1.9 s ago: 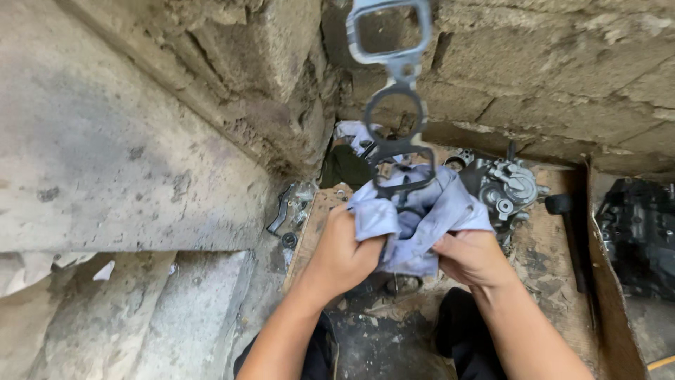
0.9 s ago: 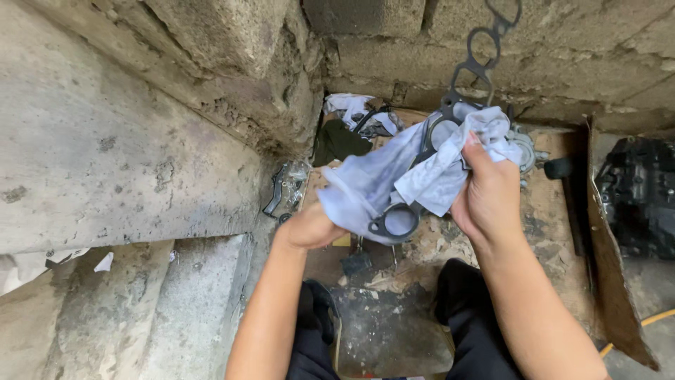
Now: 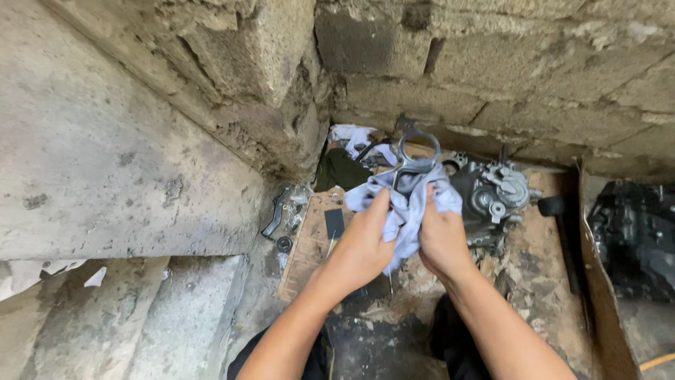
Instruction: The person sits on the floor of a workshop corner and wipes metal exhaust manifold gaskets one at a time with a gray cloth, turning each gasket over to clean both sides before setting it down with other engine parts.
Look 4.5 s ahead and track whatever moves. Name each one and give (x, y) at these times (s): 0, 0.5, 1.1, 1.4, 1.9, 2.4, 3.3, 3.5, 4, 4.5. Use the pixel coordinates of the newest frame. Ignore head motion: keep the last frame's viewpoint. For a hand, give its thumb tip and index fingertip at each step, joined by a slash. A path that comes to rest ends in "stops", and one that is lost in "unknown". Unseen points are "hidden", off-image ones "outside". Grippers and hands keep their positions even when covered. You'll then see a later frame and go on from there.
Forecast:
long metal manifold gasket: (411, 132) (412, 120) (387, 141) (388, 138) (408, 129) (409, 134) (368, 114) (384, 113) (376, 129) (390, 129)
gray-blue wiping cloth: (406, 206) (405, 204) (422, 217) (419, 211) (413, 221) (380, 203) (432, 222) (432, 225) (430, 232) (428, 241)
left hand: (398, 223)/(396, 202) (354, 190)/(366, 201) (395, 204)/(405, 205) (393, 187)/(391, 210) (372, 218)/(383, 203) (312, 183)/(350, 172) (385, 201)/(389, 209) (389, 203)/(393, 210) (404, 220)/(406, 221) (389, 214)/(393, 229)
right hand: (428, 186)/(408, 182) (445, 190)/(424, 196) (442, 202)/(424, 203) (432, 208)/(419, 203) (449, 209)/(438, 205) (464, 208)/(445, 202) (466, 201)/(443, 189) (445, 207)/(434, 194) (427, 235)/(416, 213) (436, 240)/(420, 207)

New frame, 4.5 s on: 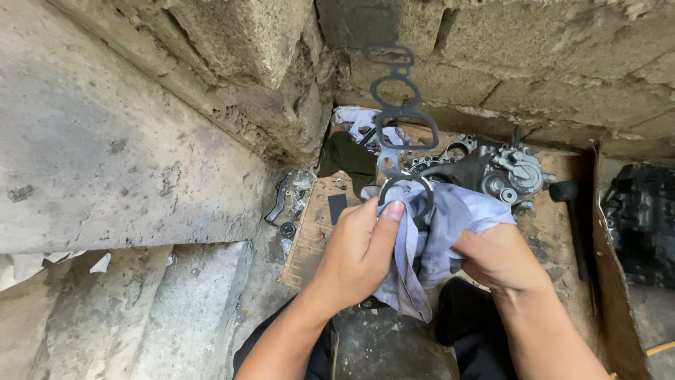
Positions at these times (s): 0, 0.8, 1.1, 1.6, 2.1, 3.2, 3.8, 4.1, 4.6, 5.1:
long metal manifold gasket: (399, 111) (391, 100) (365, 96) (359, 85) (380, 96) (447, 58) (450, 148) (367, 106) (311, 128) (308, 180)
gray-blue wiping cloth: (438, 232) (443, 216) (450, 202) (412, 213) (393, 224) (366, 208) (389, 231) (415, 219) (399, 195) (506, 228)
left hand: (397, 205)/(400, 220) (407, 208)/(409, 194) (399, 205)/(399, 186) (389, 190)/(391, 185) (388, 189)/(392, 195) (322, 169)/(341, 153) (394, 189)/(437, 199) (386, 183)/(418, 184) (372, 173)/(384, 147) (369, 204)/(364, 159)
right hand: (446, 231)/(429, 195) (446, 223)/(428, 187) (476, 203)/(466, 184) (438, 197)/(430, 193) (425, 210)/(419, 200) (476, 177)/(476, 177) (434, 227)/(432, 232) (418, 255)/(396, 284) (376, 201)/(366, 190) (559, 217)/(513, 182)

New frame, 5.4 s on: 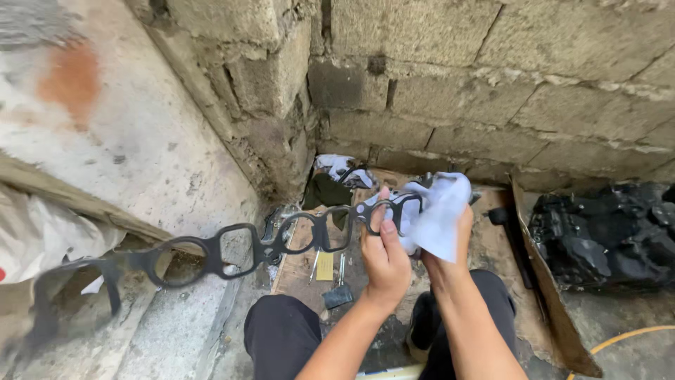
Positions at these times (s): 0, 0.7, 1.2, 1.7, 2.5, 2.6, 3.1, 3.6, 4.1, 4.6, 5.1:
long metal manifold gasket: (319, 232) (309, 246) (289, 255) (287, 306) (277, 285) (303, 328) (410, 234) (375, 281) (384, 294) (390, 306) (338, 274)
gray-blue wiping cloth: (435, 214) (442, 229) (473, 268) (455, 247) (439, 270) (438, 257) (460, 242) (484, 261) (472, 276) (509, 276) (463, 268)
left hand: (386, 218)/(384, 193) (387, 253)/(389, 226) (378, 263)/(376, 232) (360, 284)/(364, 251) (415, 274)/(424, 251) (412, 290)/(403, 245) (437, 260)/(430, 188) (416, 237)/(396, 249) (413, 239)/(406, 264) (415, 257)/(414, 280) (354, 224)/(363, 236)
right hand: (432, 186)/(425, 179) (462, 189)/(451, 193) (489, 242)/(463, 230) (481, 213)/(468, 203) (457, 230)/(447, 227) (478, 220)/(466, 218) (481, 201)/(463, 201) (487, 216)/(465, 220) (483, 222)/(464, 226) (508, 234)/(489, 232) (443, 220)/(430, 219)

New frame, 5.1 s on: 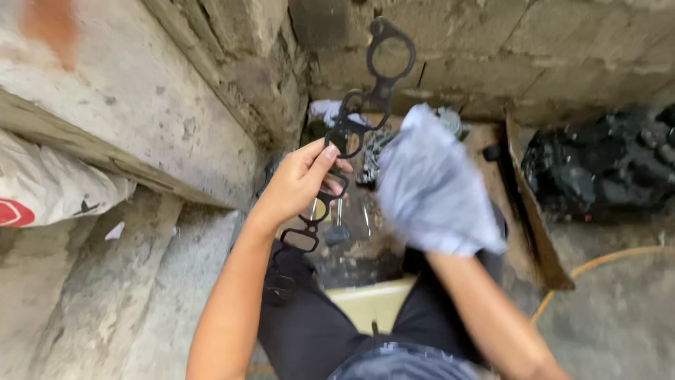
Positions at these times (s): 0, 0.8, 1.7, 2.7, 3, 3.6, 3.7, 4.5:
long metal manifold gasket: (322, 197) (391, 222) (399, 237) (374, 191) (377, 148) (363, 143) (370, 144) (354, 158)
gray-blue wiping cloth: (435, 185) (419, 178) (435, 198) (445, 146) (427, 110) (409, 113) (405, 120) (386, 121)
left hand: (333, 150)/(344, 163) (396, 189)/(386, 198) (404, 201)/(395, 210) (395, 144)/(389, 163) (383, 112)/(378, 130) (360, 108)/(363, 125) (366, 118)/(366, 131) (346, 122)/(354, 133)
right hand: (415, 140)/(405, 142) (405, 156)/(399, 153) (418, 158)/(413, 147) (431, 117)/(430, 101) (412, 90)/(414, 76) (403, 102)/(407, 89) (396, 107)/(400, 95) (370, 116)/(376, 100)

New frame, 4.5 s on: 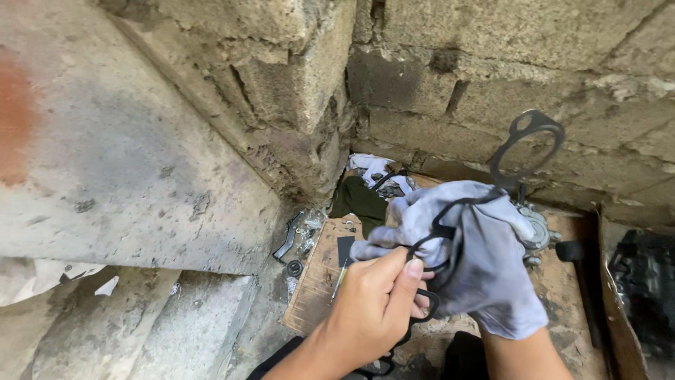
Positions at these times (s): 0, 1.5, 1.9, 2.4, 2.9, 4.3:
long metal manifold gasket: (420, 306) (458, 311) (455, 318) (462, 324) (451, 317) (457, 330)
gray-blue wiping cloth: (469, 248) (507, 258) (516, 261) (521, 261) (518, 261) (562, 253)
left hand: (418, 264)/(425, 272) (448, 284)/(446, 291) (449, 292)/(441, 302) (455, 299)/(443, 312) (443, 288)/(440, 298) (452, 308)/(434, 316)
right hand: (447, 239)/(456, 210) (458, 214)/(469, 211) (476, 219)/(491, 215) (481, 221)/(497, 215) (478, 227)/(497, 219) (517, 219)/(544, 210)

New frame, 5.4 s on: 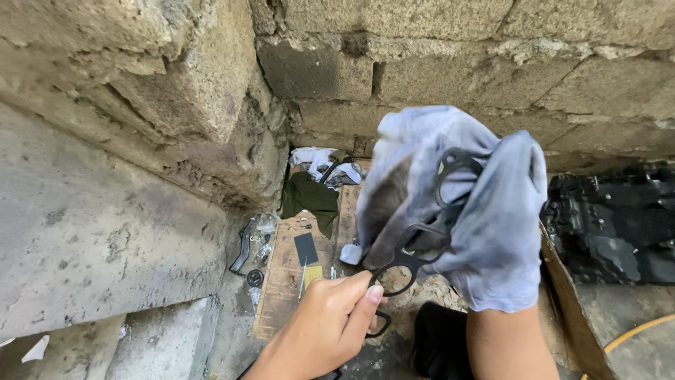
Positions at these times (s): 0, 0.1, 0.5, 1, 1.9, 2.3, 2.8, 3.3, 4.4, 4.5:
long metal manifold gasket: (378, 323) (375, 321) (382, 313) (354, 346) (386, 310) (377, 324) (370, 324) (384, 274) (379, 252) (373, 264)
gray-blue wiping cloth: (464, 206) (465, 207) (475, 227) (476, 215) (440, 240) (434, 236) (434, 236) (441, 235) (434, 219) (429, 224)
left hand: (379, 289)/(370, 302) (374, 287)/(371, 300) (383, 289)/(366, 298) (365, 290)/(370, 306) (377, 274)/(371, 287) (369, 277)/(372, 290) (366, 270)/(367, 286) (335, 244)/(346, 242) (321, 249)/(352, 232) (343, 259)/(372, 229)
right hand: (434, 193)/(460, 174) (434, 196)/(461, 176) (424, 200)/(451, 179) (440, 219)/(472, 197) (391, 251)/(411, 223) (400, 217)/(424, 185) (422, 204)/(445, 166) (401, 206)/(419, 170) (440, 176)/(456, 158) (424, 183)/(435, 168)

